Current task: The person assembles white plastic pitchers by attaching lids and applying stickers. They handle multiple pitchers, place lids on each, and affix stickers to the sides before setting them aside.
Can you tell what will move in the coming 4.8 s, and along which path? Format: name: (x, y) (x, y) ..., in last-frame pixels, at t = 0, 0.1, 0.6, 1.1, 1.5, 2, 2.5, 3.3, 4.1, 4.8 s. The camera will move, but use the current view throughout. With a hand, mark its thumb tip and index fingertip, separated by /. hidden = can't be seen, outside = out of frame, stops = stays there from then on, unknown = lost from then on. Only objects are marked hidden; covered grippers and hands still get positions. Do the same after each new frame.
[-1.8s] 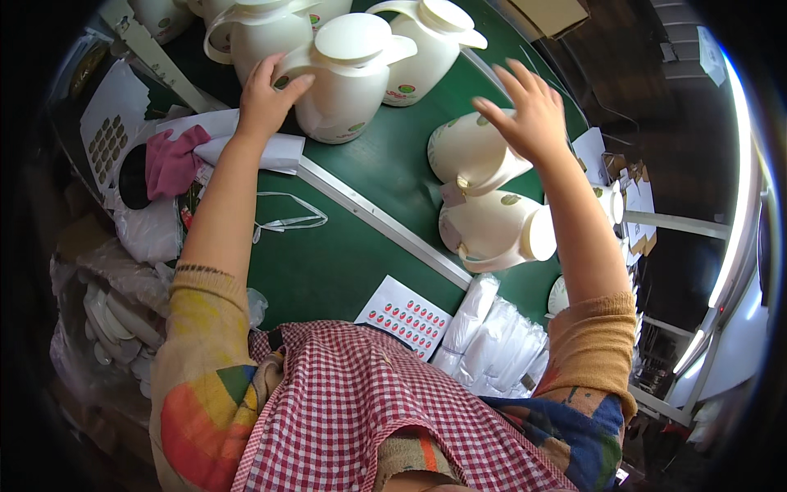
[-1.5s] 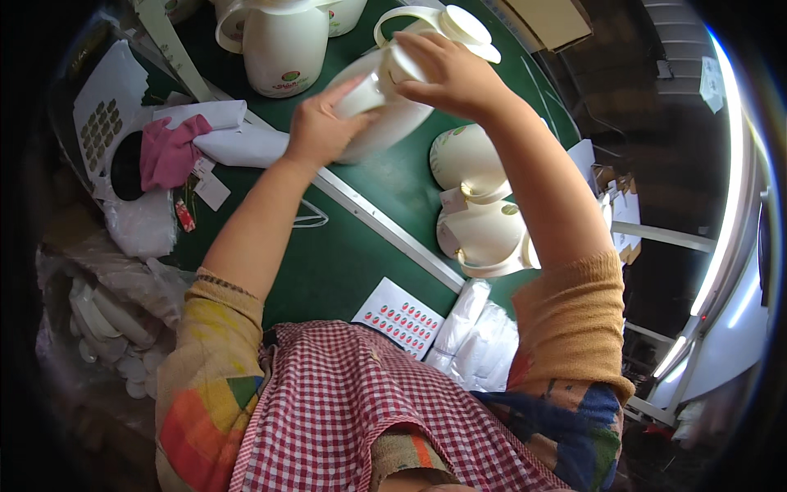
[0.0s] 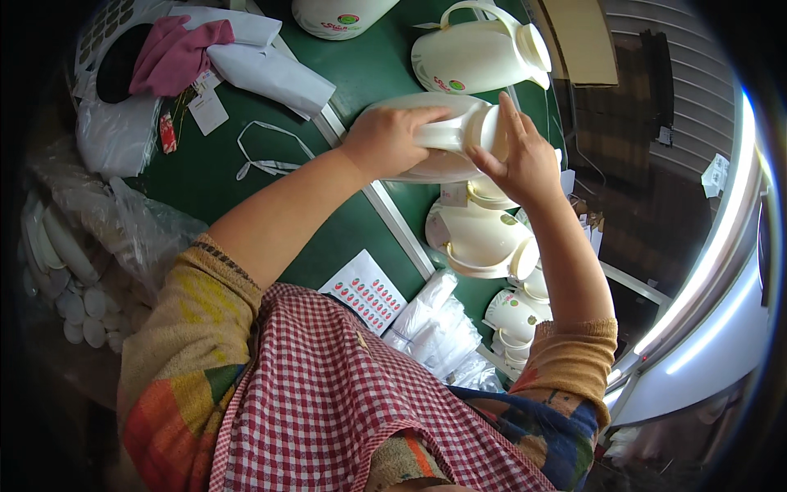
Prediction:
white lidded plastic pitcher: (430, 138) (431, 138) (435, 138) (430, 140) (426, 146) (431, 154) (428, 172) (438, 171) stops
left hand: (433, 148)/(444, 112) (436, 147)/(447, 109) (436, 147)/(445, 108) (427, 149)/(442, 113) (429, 174)/(440, 125) (444, 206)/(459, 157) (453, 237)/(482, 194) (447, 211)/(476, 178) (445, 218)/(477, 190) (431, 182)/(481, 168)
right hand: (466, 157)/(498, 98) (477, 146)/(513, 95) (492, 155)/(522, 103) (475, 162)/(499, 108) (469, 155)/(495, 114) (472, 163)/(519, 133) (496, 198)/(520, 163) (494, 206)/(521, 161) (496, 232)/(533, 180) (503, 227)/(504, 181)

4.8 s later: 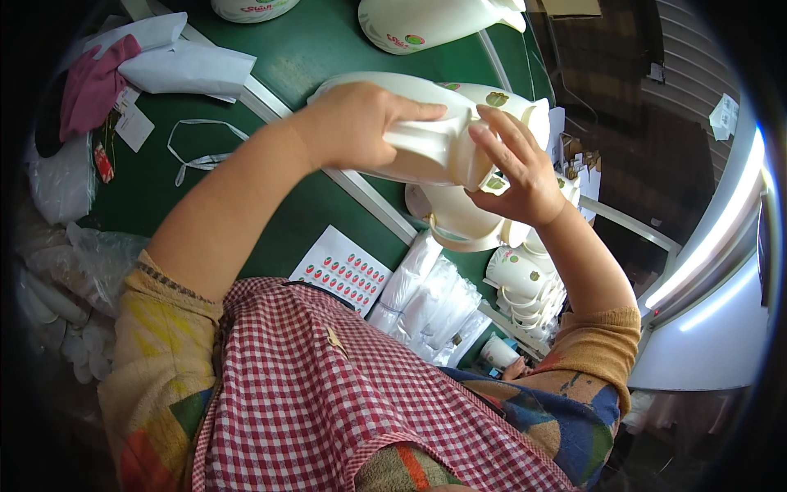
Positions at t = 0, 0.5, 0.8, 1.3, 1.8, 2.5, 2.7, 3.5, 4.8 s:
white lidded plastic pitcher: (400, 127) (392, 108) (417, 122) (418, 132) (414, 130) (412, 138) (418, 140) (404, 134) (415, 164)
white lidded plastic pitcher: (430, 20) (430, 20) (430, 20) (430, 20) (430, 20) (430, 20) (430, 20) (430, 20) (449, 36)
left hand: (378, 141)/(440, 113) (351, 88)/(421, 73) (380, 118)/(433, 92) (402, 136)/(453, 112) (387, 112)/(453, 105) (398, 158)/(438, 123) (395, 159)/(435, 124) (388, 173)/(417, 127) (439, 38)/outside
right hand: (478, 182)/(468, 126) (476, 145)/(435, 96) (457, 164)/(502, 79) (489, 184)/(492, 116) (494, 179)/(472, 129) (494, 162)/(514, 120) (505, 173)/(523, 134) (442, 153)/(471, 108) (494, 48)/outside

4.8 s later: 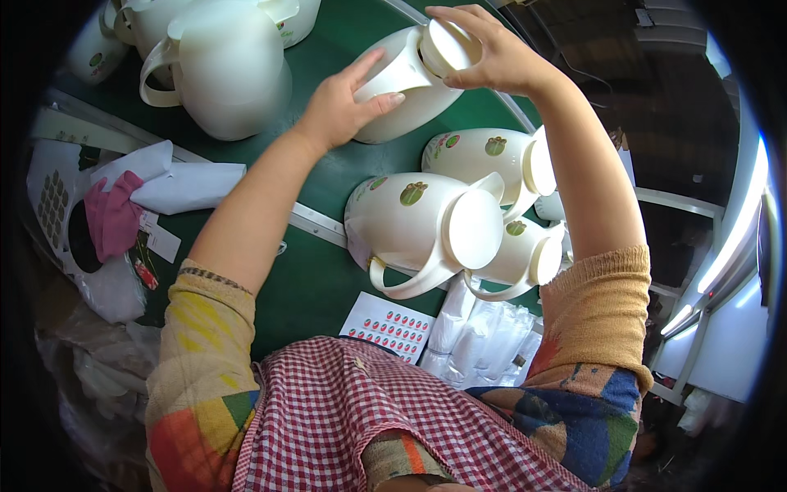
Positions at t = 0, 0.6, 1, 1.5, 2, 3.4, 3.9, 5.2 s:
white lidded plastic pitcher: (409, 84) (406, 84) (405, 87) (409, 88) (410, 88) (397, 123) stops
white lidded plastic pitcher: (229, 70) (229, 70) (229, 70) (229, 70) (229, 70) (229, 70) (254, 100) (244, 117)
right hand: (453, 83)/(438, 12) (452, 87)/(420, 30) (438, 92)/(425, 29) (437, 54)/(465, 18) (469, 47)/(474, 24) (357, 37)/outside (297, 70)/(263, 7) (275, 44)/outside

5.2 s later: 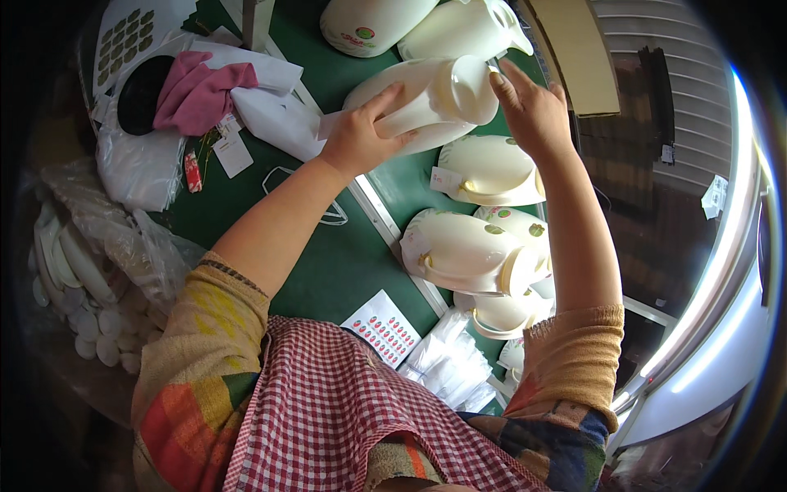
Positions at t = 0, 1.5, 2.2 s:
left hand: (416, 135)/(400, 84) (416, 145)/(403, 91) (388, 126)/(423, 88)
right hand: (482, 81)/(504, 53) (472, 127)/(464, 62) (486, 138)/(459, 78)

